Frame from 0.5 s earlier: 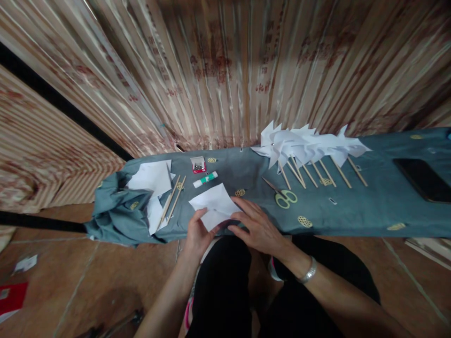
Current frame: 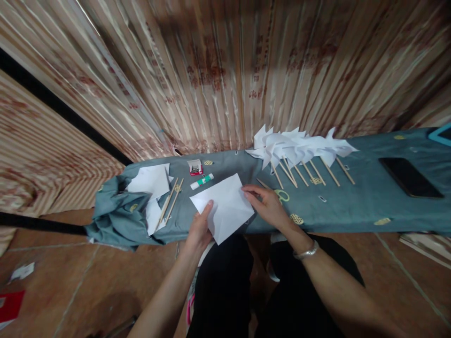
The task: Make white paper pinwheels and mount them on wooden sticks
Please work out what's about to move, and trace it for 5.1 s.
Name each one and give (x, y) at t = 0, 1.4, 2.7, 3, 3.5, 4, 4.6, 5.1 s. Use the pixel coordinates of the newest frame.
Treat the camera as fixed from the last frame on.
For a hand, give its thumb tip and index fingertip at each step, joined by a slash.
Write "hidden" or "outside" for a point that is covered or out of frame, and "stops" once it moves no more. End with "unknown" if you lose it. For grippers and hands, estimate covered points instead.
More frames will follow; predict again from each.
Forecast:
square white paper sheet: (223, 207) (212, 157) (206, 153) (199, 151) (210, 153) stops
scissors with light green handles: (277, 192) (232, 188) (233, 183) (232, 192) stops
left hand: (214, 201)/(215, 200) (204, 166)/(202, 161) (197, 159)/(192, 153) (190, 157)/(183, 152) (203, 158)/(197, 153) stops
right hand: (248, 193)/(242, 190) (237, 193)/(230, 186) (235, 190)/(235, 185) (234, 200)/(230, 194) (229, 202)/(224, 197) stops

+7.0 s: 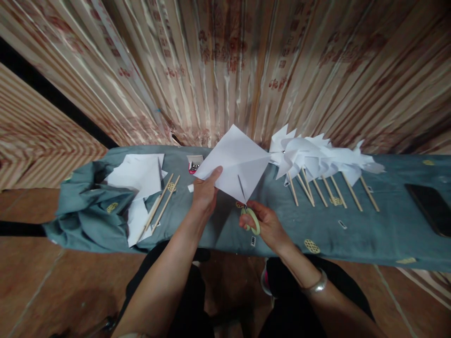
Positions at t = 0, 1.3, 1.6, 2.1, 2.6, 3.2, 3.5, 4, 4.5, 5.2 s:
square white paper sheet: (233, 163) (238, 167) (238, 168) (238, 168) (235, 168) (233, 177) (251, 207) (268, 179) (243, 182) (215, 162)
scissors with light green handles: (247, 207) (249, 207) (248, 207) (247, 207) (246, 212) (300, 191) (290, 193) (301, 185) (277, 185) (243, 224)
left hand: (222, 166)/(216, 161) (227, 171)/(221, 166) (227, 171)/(222, 166) (226, 171)/(222, 166) (224, 170)/(219, 165) (223, 174)/(217, 168) (243, 196)/(239, 192) (220, 176)/(235, 175) (250, 194)/(240, 184) (223, 173)/(213, 169)
right hand: (240, 215)/(240, 210) (240, 213)/(240, 211) (239, 213)/(241, 212) (238, 213)/(241, 212) (238, 219)/(237, 211) (288, 201)/(283, 193) (273, 207)/(276, 195) (278, 189)/(284, 187) (259, 191)/(265, 187) (235, 231)/(231, 228)

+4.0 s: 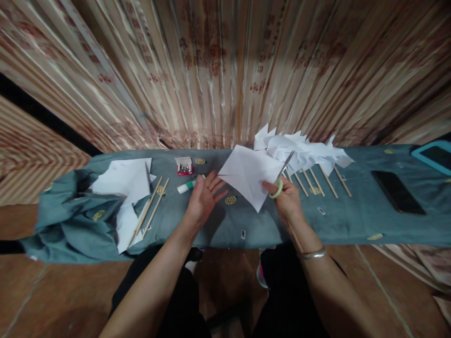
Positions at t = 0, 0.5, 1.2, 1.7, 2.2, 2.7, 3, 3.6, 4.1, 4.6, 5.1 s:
square white paper sheet: (251, 175) (228, 180) (200, 163) (207, 165) (207, 166) (206, 165) (206, 164) (209, 166) (209, 166) (214, 167) (217, 169)
scissors with light green handles: (280, 177) (259, 180) (231, 219) (228, 215) (227, 215) (226, 214) (227, 214) (227, 214) (229, 212) (230, 210) (231, 209)
left hand: (204, 174)/(221, 173) (235, 190)/(227, 181) (209, 172)/(199, 169) (215, 175)/(205, 171) (215, 175)/(205, 168) (214, 174)/(204, 167) (214, 174)/(205, 168) (215, 177)/(207, 170) (213, 179)/(208, 178) (217, 181)/(213, 180) (219, 183)/(215, 182)
right hand: (261, 183)/(266, 181) (243, 186)/(249, 182) (222, 225)/(220, 224) (218, 224)/(219, 223) (218, 224)/(219, 222) (216, 225)/(220, 221) (216, 225)/(219, 220) (216, 224)/(220, 220) (218, 222)/(221, 218) (219, 219)/(221, 216) (219, 218)/(221, 214)

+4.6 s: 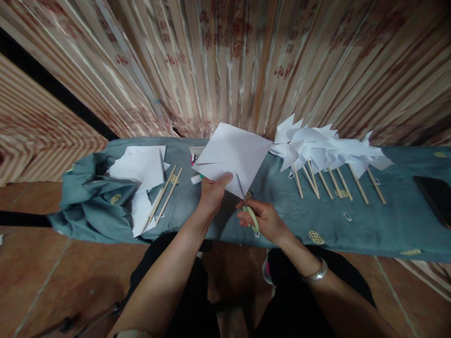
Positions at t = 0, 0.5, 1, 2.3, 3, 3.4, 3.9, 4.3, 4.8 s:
square white paper sheet: (233, 159) (236, 160) (237, 162) (238, 164) (239, 165) (238, 165) (227, 161) (220, 157) (247, 189)
scissors with light green handles: (247, 206) (248, 204) (248, 204) (250, 204) (249, 203) (249, 204) (247, 206) (273, 200) (290, 177)
left hand: (235, 174)/(230, 172) (237, 176)/(232, 174) (238, 178)/(233, 175) (239, 181)/(234, 176) (240, 182)/(234, 176) (239, 182)/(234, 176) (231, 175)/(224, 171) (221, 173)/(214, 166) (235, 200)/(236, 192)
right hand: (235, 214)/(236, 211) (235, 213)/(236, 209) (235, 213)/(239, 211) (236, 211)/(239, 199) (236, 211)/(238, 199) (236, 211)/(239, 201) (237, 215)/(237, 204) (265, 198)/(259, 200) (275, 185)/(273, 180)

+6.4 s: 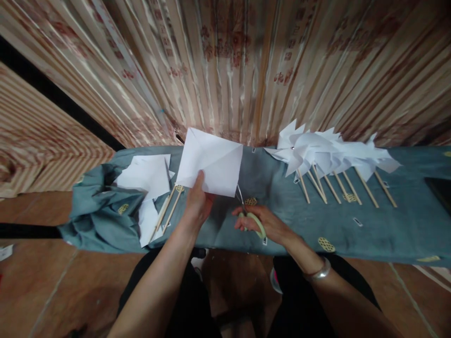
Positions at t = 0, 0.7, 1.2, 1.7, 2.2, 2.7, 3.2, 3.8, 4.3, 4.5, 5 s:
square white paper sheet: (211, 163) (217, 165) (217, 166) (216, 166) (217, 166) (214, 166) (215, 166) (218, 167) (223, 170) (225, 171) (226, 171)
left hand: (204, 170)/(205, 166) (209, 173)/(211, 170) (210, 174)/(211, 169) (209, 174)/(211, 169) (209, 174)/(212, 169) (207, 174)/(207, 167) (208, 174)/(209, 168) (212, 175)/(214, 170) (214, 178)/(215, 171) (216, 179)/(219, 173) (217, 179)/(220, 173)
right hand: (237, 219)/(234, 217) (235, 225)/(235, 223) (235, 226)/(234, 223) (237, 224)/(234, 223) (235, 223)/(234, 223) (234, 227)/(233, 221) (234, 227)/(234, 221) (234, 225)/(234, 219) stops

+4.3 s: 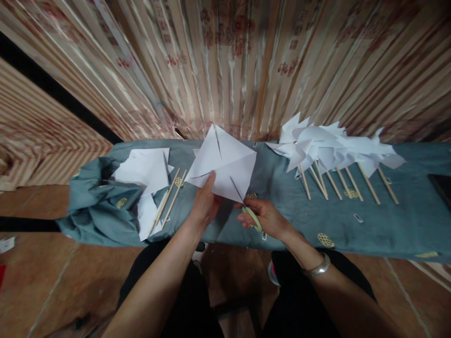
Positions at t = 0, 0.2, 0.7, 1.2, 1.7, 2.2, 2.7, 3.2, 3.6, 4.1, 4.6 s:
square white paper sheet: (223, 164) (225, 166) (226, 166) (225, 166) (228, 167) (229, 167) (224, 168) (217, 166) (225, 171) (227, 171) (228, 172)
scissors with light green handles: (245, 207) (245, 206) (246, 206) (245, 205) (247, 205) (248, 204) (248, 210) (261, 224) (258, 213) (252, 213) (248, 212)
left hand: (214, 172)/(215, 166) (216, 173)/(218, 167) (217, 174)/(219, 168) (217, 174)/(219, 167) (220, 174)/(223, 169) (219, 174)/(222, 169) (217, 174)/(219, 168) (210, 172)/(212, 166) (216, 175)/(217, 168) (221, 176)/(223, 175) (222, 177)/(224, 178)
right hand: (234, 220)/(234, 211) (234, 219)/(236, 211) (233, 218)/(237, 213) (233, 217)/(235, 211) (234, 217)/(236, 211) (235, 216)/(235, 207) (237, 221)/(237, 212) (261, 233)/(249, 233) (256, 219)/(245, 224) (247, 220)/(245, 227) (238, 221)/(237, 221)

